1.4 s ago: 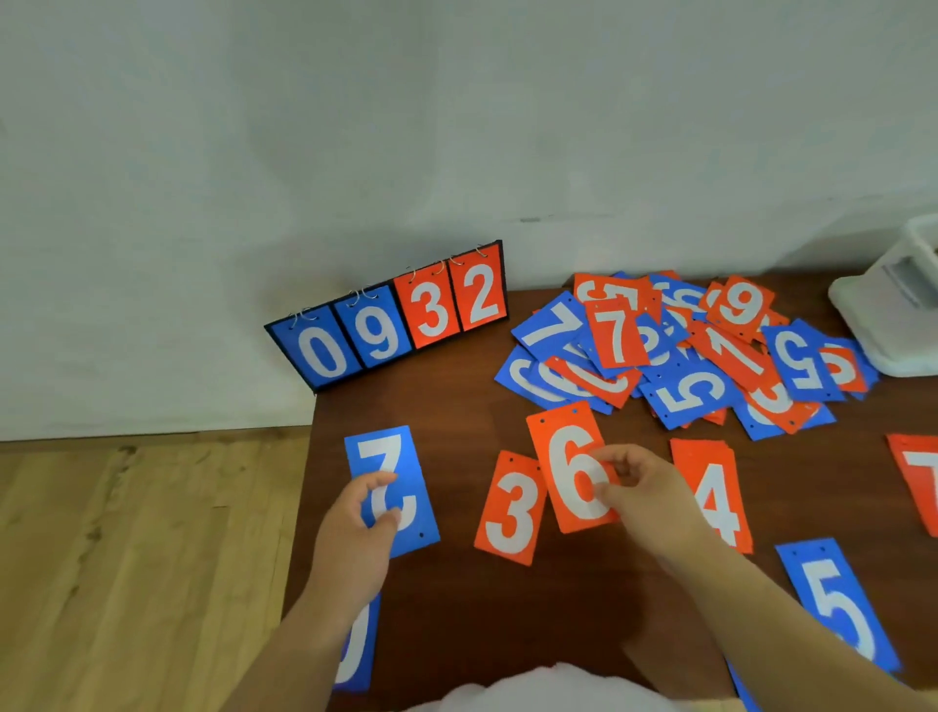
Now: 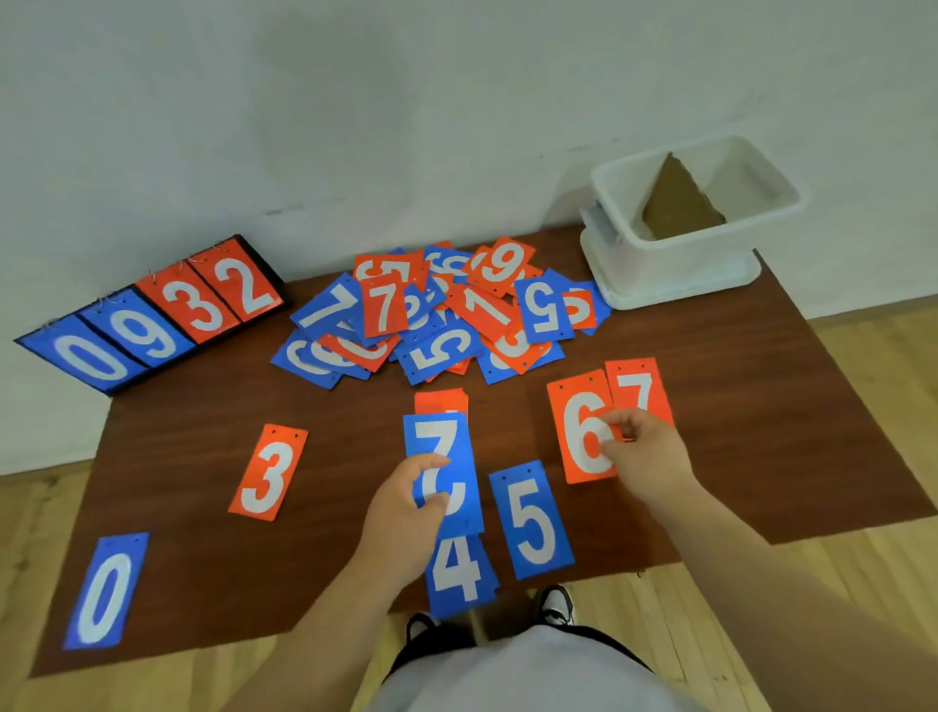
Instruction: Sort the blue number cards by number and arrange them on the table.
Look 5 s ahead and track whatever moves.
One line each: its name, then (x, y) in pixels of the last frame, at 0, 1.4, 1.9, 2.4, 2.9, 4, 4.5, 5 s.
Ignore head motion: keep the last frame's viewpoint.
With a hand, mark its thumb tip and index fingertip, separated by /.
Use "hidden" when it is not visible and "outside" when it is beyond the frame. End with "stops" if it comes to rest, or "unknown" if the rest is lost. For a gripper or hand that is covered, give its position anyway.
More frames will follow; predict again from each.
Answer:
blue number 2 card: (443, 474) (369, 482) (252, 544) (213, 574) (249, 561) stops
red number 6 card: (586, 427) (603, 399) stops
red number 3 card: (268, 471) (268, 471) (268, 471) (265, 471) (296, 456) stops
left hand: (436, 491)/(448, 458) (370, 507)/(362, 481) (223, 576)/(228, 548) (193, 609)/(201, 561) (232, 591)/(237, 539) (302, 394)/(278, 362) (406, 313)/(379, 283) (403, 327)/(388, 297)
right hand: (605, 439)/(601, 423) (409, 506)/(402, 490) (291, 547)/(284, 541) (243, 543)/(254, 491) (286, 519)/(286, 474) (419, 390)/(442, 358) (467, 321)/(491, 297) (467, 331)/(509, 293)

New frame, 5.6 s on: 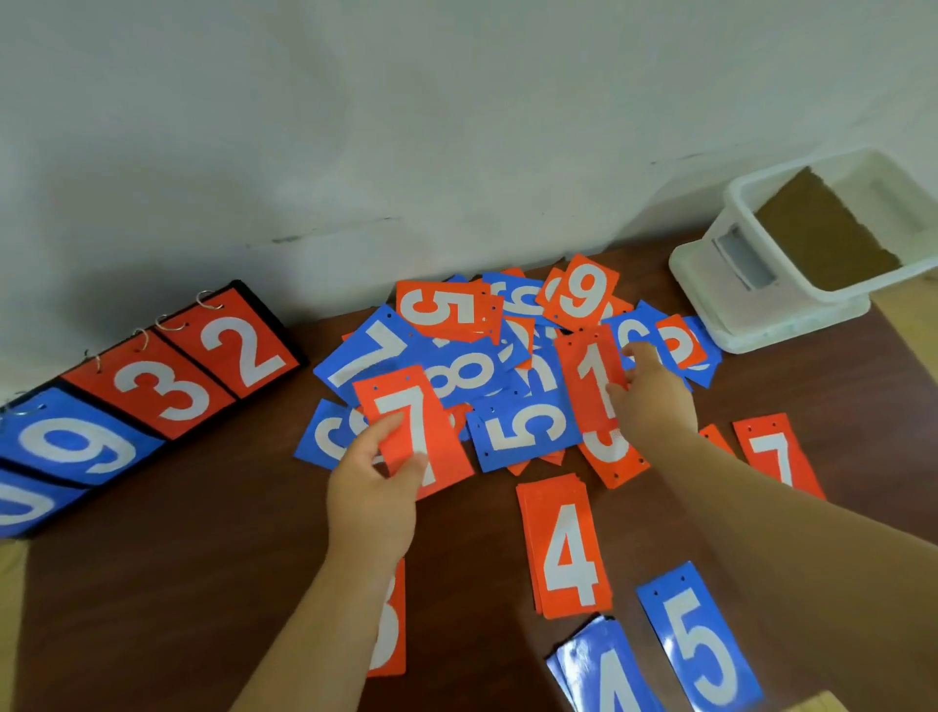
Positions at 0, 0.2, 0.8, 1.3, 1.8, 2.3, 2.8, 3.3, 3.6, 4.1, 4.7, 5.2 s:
red number 6 card: (715, 439) (715, 439) (715, 439) (715, 439) (715, 439) (715, 439) (715, 439) (715, 439) (715, 439) (715, 439) (703, 481) (711, 487)
red number 7 card: (413, 432) (381, 482) outside outside outside outside outside outside outside (758, 650) (768, 470) (766, 467)
red number 1 card: (594, 376) (611, 383) outside outside outside (185, 643) (186, 654) stops
left hand: (416, 446)/(396, 408) (382, 502)/(360, 454) outside outside outside outside outside outside outside (741, 673)/(756, 637) (771, 531)/(746, 489) (713, 518)/(678, 474)
right hand: (616, 384)/(627, 351) (641, 388)/(635, 371) (533, 702)/(518, 695) outside outside (193, 666)/(208, 621) outside outside outside (821, 689)/(812, 660) (827, 481)/(807, 456) (783, 450)/(766, 422)

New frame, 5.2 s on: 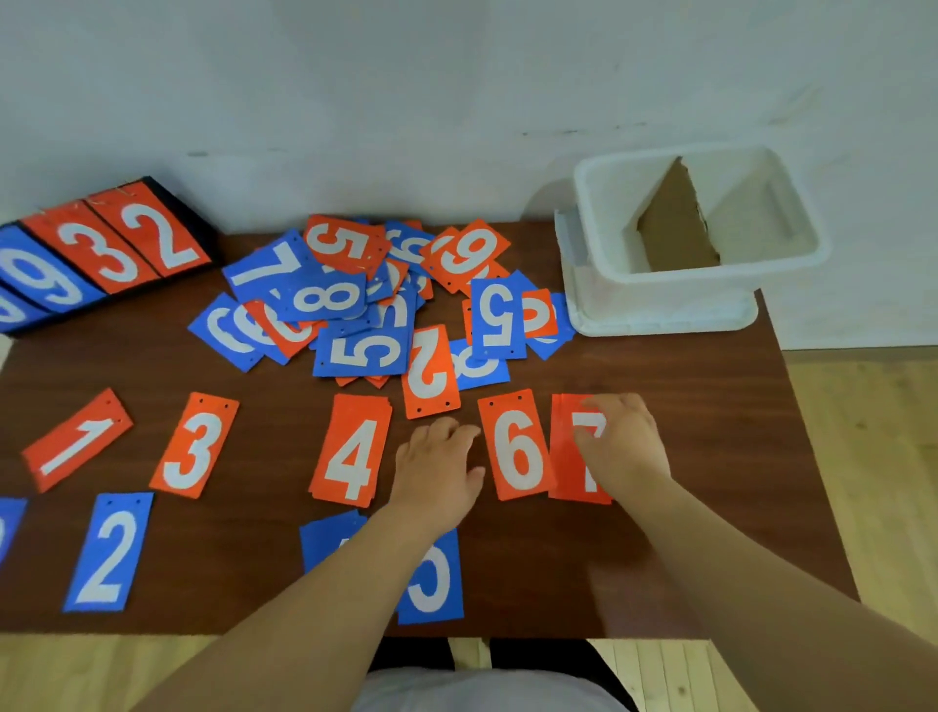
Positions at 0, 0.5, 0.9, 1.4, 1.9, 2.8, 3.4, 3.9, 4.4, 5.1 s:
red number 2 card: (429, 371) (433, 362) (445, 357) (462, 414) (396, 509) (142, 541) (153, 588) (119, 501) (147, 442) (140, 417)
blue number 5 card: (497, 317) (496, 315) (516, 312) (590, 359) (462, 444) (2, 546) outside outside outside outside
left hand: (485, 462)/(477, 420) (456, 399)/(417, 359) (455, 400)/(432, 362) (423, 437)/(424, 386) (380, 468)/(385, 477) outside outside outside outside outside
right hand: (583, 425)/(586, 400) (487, 345)/(518, 336) (520, 338)/(526, 320) (622, 382)/(644, 361) (498, 416)/(473, 393) (140, 548)/(139, 473) (158, 582)/(138, 563) (108, 500)/(119, 471) (127, 451)/(153, 420) (74, 462)/(91, 414)

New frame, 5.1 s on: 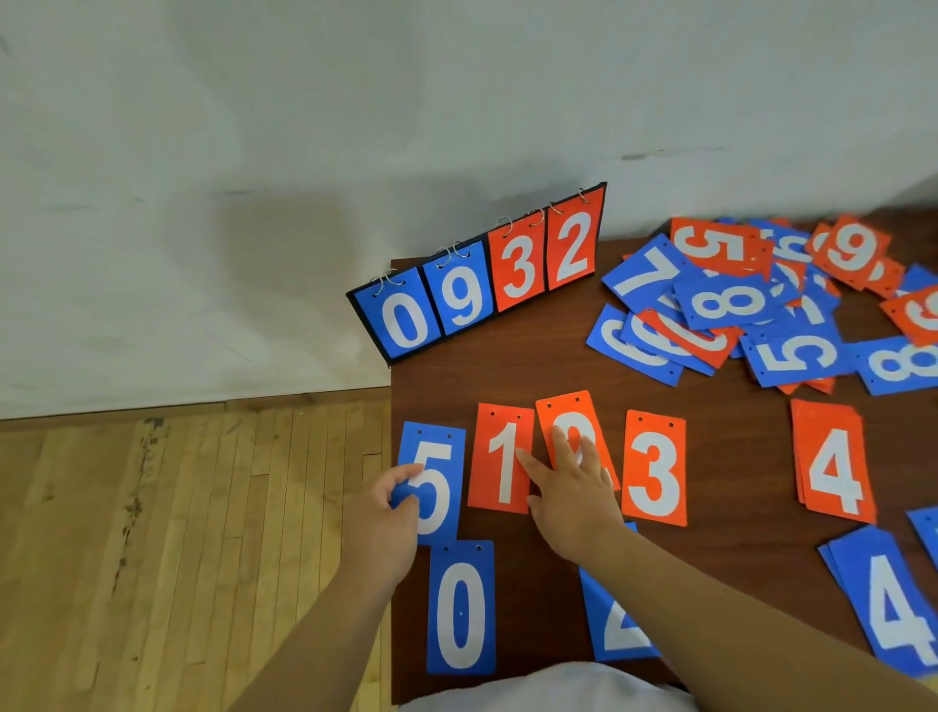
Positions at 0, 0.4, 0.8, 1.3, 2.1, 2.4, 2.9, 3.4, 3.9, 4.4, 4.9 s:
blue number 5 card: (428, 483) (431, 493) (529, 507) (788, 580) (936, 555) outside stops
blue number 5 card: (797, 352) (797, 352) (797, 352) (797, 352) (797, 352) (797, 352) (797, 352) (800, 363) (823, 338) (900, 438) outside
blue number 8 card: (900, 364) (900, 364) (900, 364) (900, 364) (900, 364) (900, 364) (907, 368) (902, 385) (919, 378) outside outside
left hand: (410, 495)/(416, 461) (411, 510)/(417, 472) (524, 528)/(528, 497) (817, 613)/(835, 588) (842, 560)/(804, 518) (770, 464)/(726, 424) (787, 393)/(770, 351) (781, 389)/(763, 346) (799, 365)/(807, 351) (837, 402)/(883, 375) (935, 571)/outside
right hand: (528, 494)/(522, 441) (538, 494)/(531, 446) (581, 522)/(574, 497) (882, 621)/(887, 603) outside outside/(936, 433) (900, 401)/(884, 359) (908, 392)/(889, 363) (936, 370)/(915, 364) outside outside

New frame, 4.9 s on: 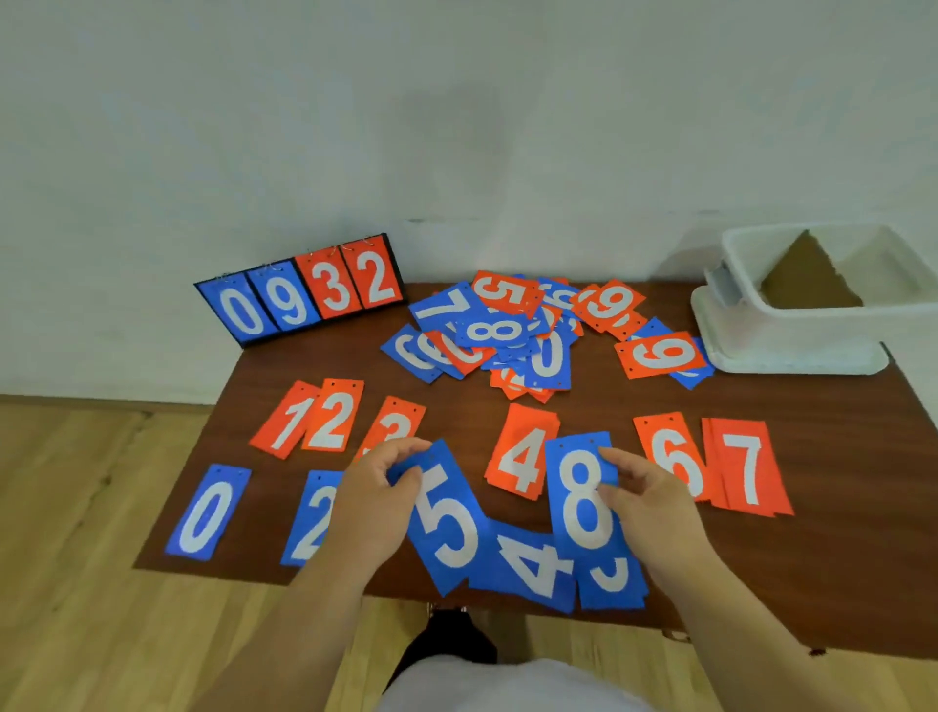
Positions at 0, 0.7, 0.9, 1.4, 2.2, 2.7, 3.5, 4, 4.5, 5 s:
blue number 5 card: (441, 515) (347, 540) (407, 532) (602, 549) stops
blue number 8 card: (586, 495) (511, 509) (561, 554) (745, 575) (847, 563) (826, 553) stops
left hand: (414, 464)/(427, 443) (325, 493)/(336, 470) (393, 485)/(408, 467) (586, 507)/(608, 486) (608, 534)/(607, 507) (510, 539)/(486, 490) (430, 497)/(418, 458) (430, 437)/(407, 400) (404, 363)/(385, 337) (416, 358)/(403, 332)
right hand: (602, 482)/(600, 445) (530, 496)/(526, 466) (577, 547)/(578, 513) (776, 570)/(769, 532) (875, 570)/(872, 537) (592, 529)/(589, 493) (496, 521)/(534, 507) (525, 437)/(559, 401) (520, 374)/(557, 366) (535, 373)/(565, 368)

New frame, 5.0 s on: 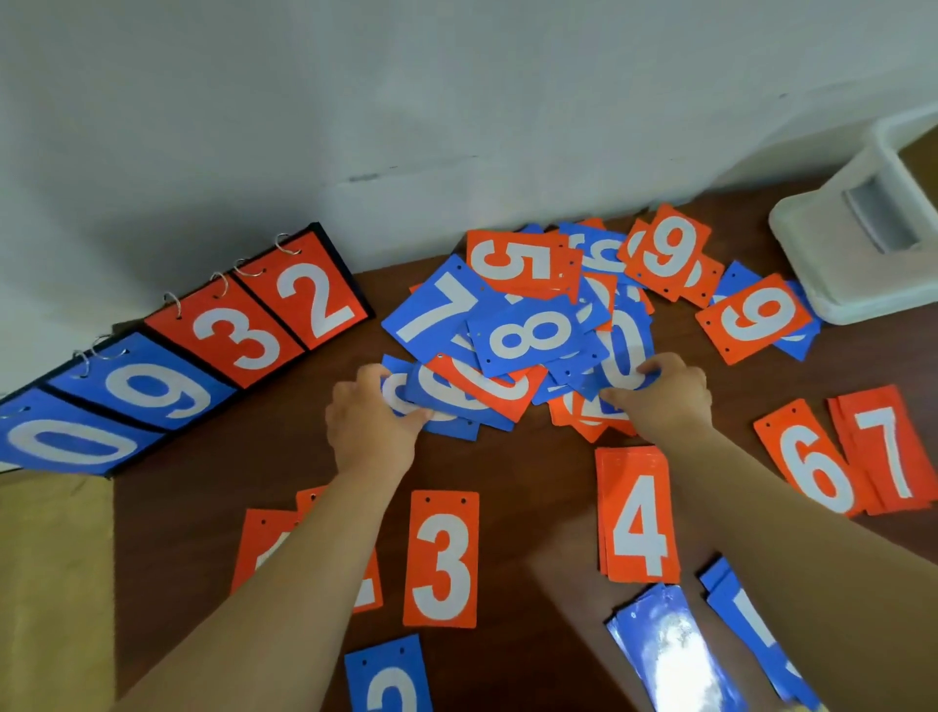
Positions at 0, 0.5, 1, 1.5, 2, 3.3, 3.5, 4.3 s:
blue number 9 card: (422, 399) (376, 426) outside outside outside outside outside outside
blue number 0 card: (623, 352) (710, 370) outside outside hidden outside outside outside
left hand: (425, 410)/(387, 372) (356, 429)/(347, 395) outside unknown
right hand: (604, 389)/(640, 369) (740, 397)/(738, 376) outside outside unknown

